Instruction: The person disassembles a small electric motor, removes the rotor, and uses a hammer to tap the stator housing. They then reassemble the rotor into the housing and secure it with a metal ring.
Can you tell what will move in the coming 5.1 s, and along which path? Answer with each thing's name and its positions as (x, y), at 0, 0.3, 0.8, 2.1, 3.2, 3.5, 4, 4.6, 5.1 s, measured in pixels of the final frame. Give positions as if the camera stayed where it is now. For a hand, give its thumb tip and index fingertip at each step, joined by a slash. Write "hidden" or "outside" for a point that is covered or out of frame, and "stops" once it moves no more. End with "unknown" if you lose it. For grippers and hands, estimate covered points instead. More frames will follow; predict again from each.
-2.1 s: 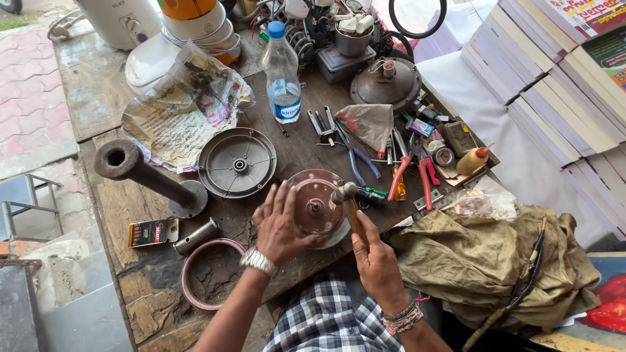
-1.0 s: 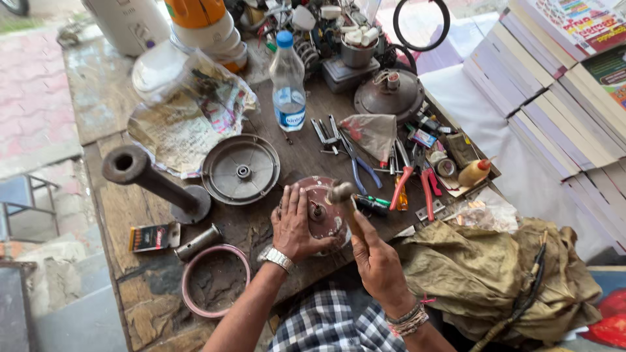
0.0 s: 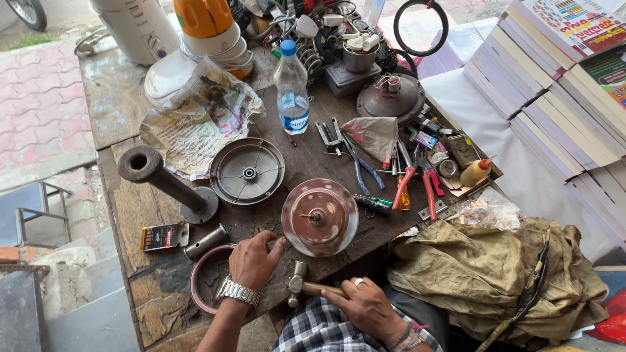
maroon motor housing with copper windings: (319, 217) (320, 218) (323, 219) (220, 289) (271, 231) (268, 228) (308, 230) stops
pink metal rotor ring: (224, 280) (224, 280) (224, 280) hidden (332, 224) (341, 221) (309, 229) (303, 236) (313, 234)
left hand: (286, 241)/(275, 239) (318, 238)/(281, 196) (316, 198)/(295, 182) (203, 258)/(241, 250) (245, 212)/(297, 209) (240, 209)/(292, 209) (290, 210)/(319, 201) (291, 214)/(319, 209) (276, 224)/(299, 228)
right hand: (340, 299)/(323, 288) (352, 283)/(354, 264) (367, 273)/(368, 258) (254, 255)/(264, 249) (309, 259)/(325, 201) (319, 249)/(355, 189) (289, 274)/(333, 202) (305, 277)/(343, 202) (356, 214)/(341, 212)

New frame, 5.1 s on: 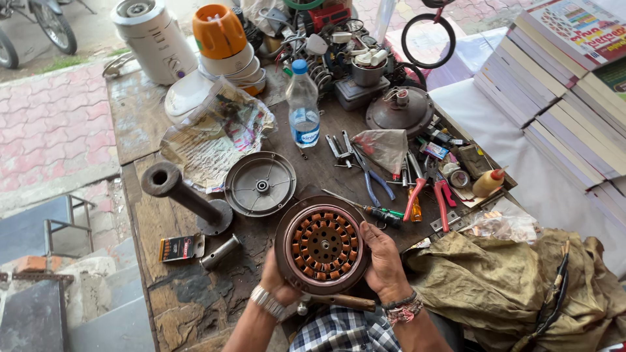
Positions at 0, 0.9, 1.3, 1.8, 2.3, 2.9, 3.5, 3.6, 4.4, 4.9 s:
maroon motor housing with copper windings: (323, 244) (327, 245) (328, 249) (343, 252) (348, 253) (340, 246) (329, 253) (328, 253) (268, 262) (267, 270)
pink metal rotor ring: (324, 245) (328, 245) (326, 247) (342, 250) (347, 252) (339, 243) (331, 251) (329, 252) (272, 260) (272, 267)
round motor cover with grey ribbed interior: (260, 184) (260, 184) (260, 184) (260, 184) (260, 184) (260, 184) (260, 184) (260, 184) (261, 184) (329, 188)
left hand: (288, 236)/(311, 239) (289, 234)/(303, 229) (276, 230)/(297, 233) (290, 229)/(311, 236) (296, 228)/(316, 235) (288, 225)/(310, 230) (300, 240)/(306, 232) (298, 241)/(305, 234) (251, 257)/(245, 250) (241, 261)/(261, 259)
right hand: (367, 225)/(352, 224) (366, 230)/(354, 228) (340, 262)/(333, 251) (337, 265)/(330, 255) (347, 261)/(340, 251) (344, 261)/(338, 251) (366, 234)/(349, 231) (365, 235)/(348, 231) (286, 196)/(284, 198) (353, 216)/(350, 196)

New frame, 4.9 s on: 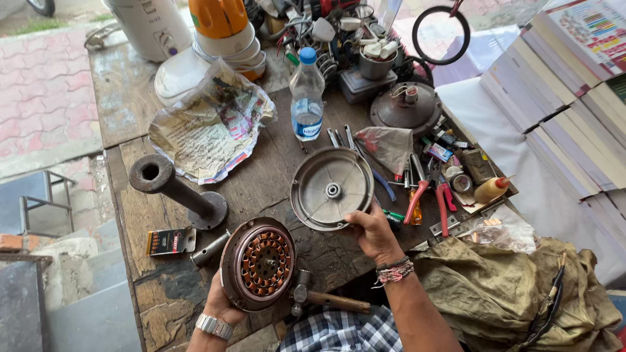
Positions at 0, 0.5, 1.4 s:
maroon motor housing with copper windings: (259, 264) (261, 254) (320, 225)
pink metal rotor ring: (264, 262) (266, 253) (329, 225)
round motor cover with grey ribbed interior: (333, 189) (407, 204) (349, 226)
left hand: (232, 254)/(254, 253) (242, 225)/(273, 220) (304, 212)/(314, 195)
right hand: (352, 215)/(348, 193) (395, 197)/(370, 174) (365, 213)/(337, 211)

